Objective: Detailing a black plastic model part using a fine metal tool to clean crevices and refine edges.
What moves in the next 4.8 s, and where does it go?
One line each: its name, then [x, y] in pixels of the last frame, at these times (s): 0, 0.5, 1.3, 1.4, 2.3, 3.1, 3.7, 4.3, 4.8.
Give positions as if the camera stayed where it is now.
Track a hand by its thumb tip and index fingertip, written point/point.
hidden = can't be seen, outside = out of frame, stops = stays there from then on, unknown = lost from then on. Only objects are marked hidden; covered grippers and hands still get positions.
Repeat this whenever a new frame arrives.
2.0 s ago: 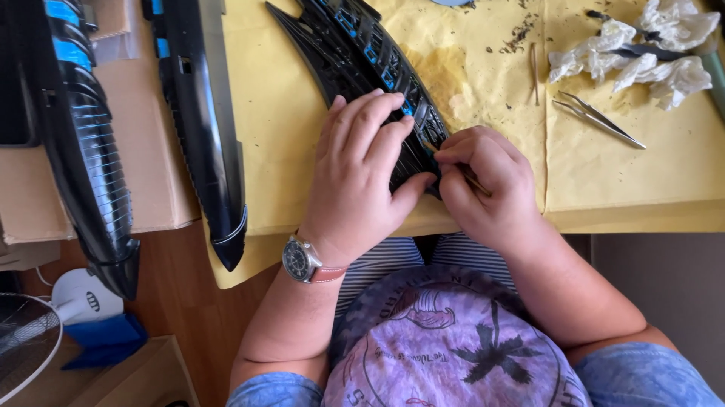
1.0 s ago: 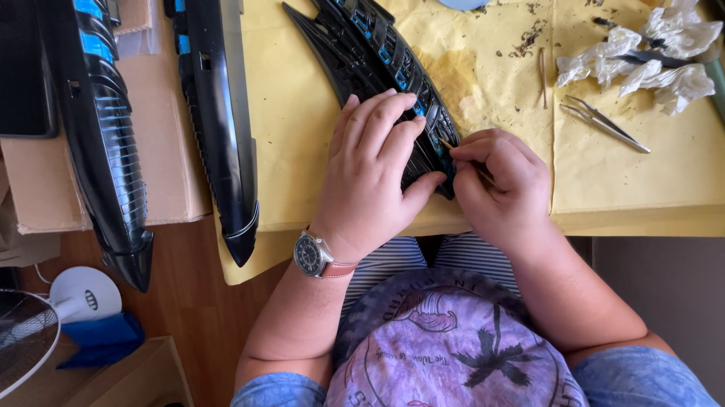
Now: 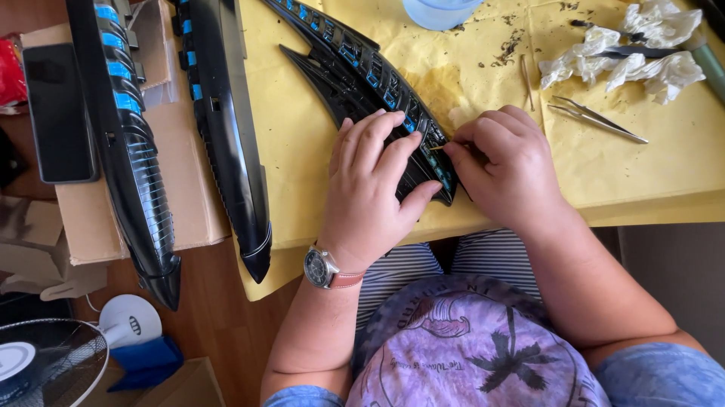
thin wooden pick: [442, 147] [438, 148] [438, 154] [440, 148] [444, 155] [442, 162] [435, 151] [442, 160] [441, 158]
right hand: [451, 143]/[461, 148] [449, 145]/[460, 150] [450, 145]/[461, 152] [448, 147]/[459, 153] [454, 152]/[466, 159] [451, 156]/[467, 166] [443, 146]/[463, 148] [444, 151]/[470, 154] [445, 151]/[468, 152]

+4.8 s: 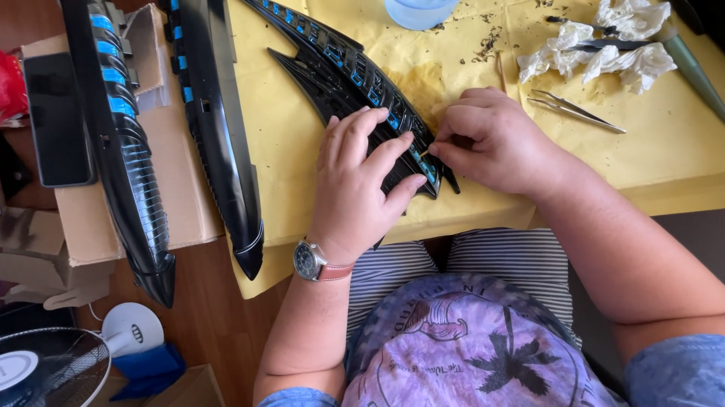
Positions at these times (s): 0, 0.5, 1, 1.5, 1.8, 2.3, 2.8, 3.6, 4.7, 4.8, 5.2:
thin wooden pick: [427, 153] [429, 156] [424, 145] hidden hidden hidden [577, 131] stops
curved metal tweezers: [578, 111] [578, 111] [578, 111] [584, 110] [587, 110] [564, 105] [459, 141] [437, 153] stops
right hand: [430, 145]/[452, 145] [434, 146]/[452, 146] [432, 139]/[447, 139] [534, 107]/[530, 104] [585, 105]/[580, 92] [568, 100]/[576, 97] [458, 141]/[458, 132] [442, 134]/[438, 142] stops

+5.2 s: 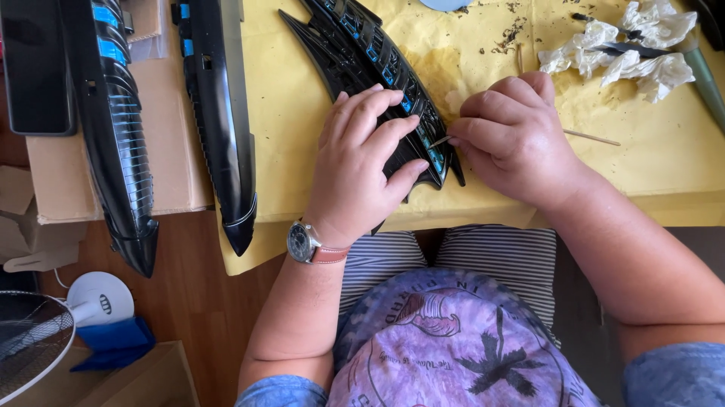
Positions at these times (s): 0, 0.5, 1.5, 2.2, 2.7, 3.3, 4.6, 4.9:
curved metal tweezers: [446, 139] [444, 140] [456, 161] [455, 155] [456, 156] [456, 152] [454, 151] [452, 156]
right hand: [452, 123]/[451, 129] [452, 125]/[451, 129] [461, 161]/[464, 165] [460, 156]/[460, 163] stops

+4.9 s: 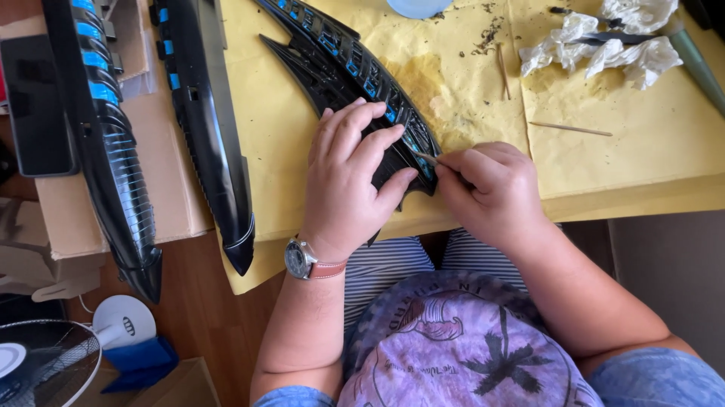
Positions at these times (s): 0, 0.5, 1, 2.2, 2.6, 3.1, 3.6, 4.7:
curved metal tweezers: [438, 162] [441, 165] [441, 165] [439, 160] [442, 159] [448, 166] [446, 159] [499, 131]
left hand: [413, 165]/[402, 128] [415, 164]/[403, 128] [415, 164]/[402, 129] [415, 164]/[403, 129] [416, 162]/[403, 128] [416, 161]/[402, 127] [414, 163]/[397, 126] [411, 168]/[408, 150]
right hand: [443, 158]/[444, 166] [445, 163]/[448, 170] [446, 163]/[449, 171] [447, 162]/[451, 172] [447, 163]/[451, 172] [454, 162]/[457, 169] [453, 157]/[452, 162] [509, 134]/[499, 126]

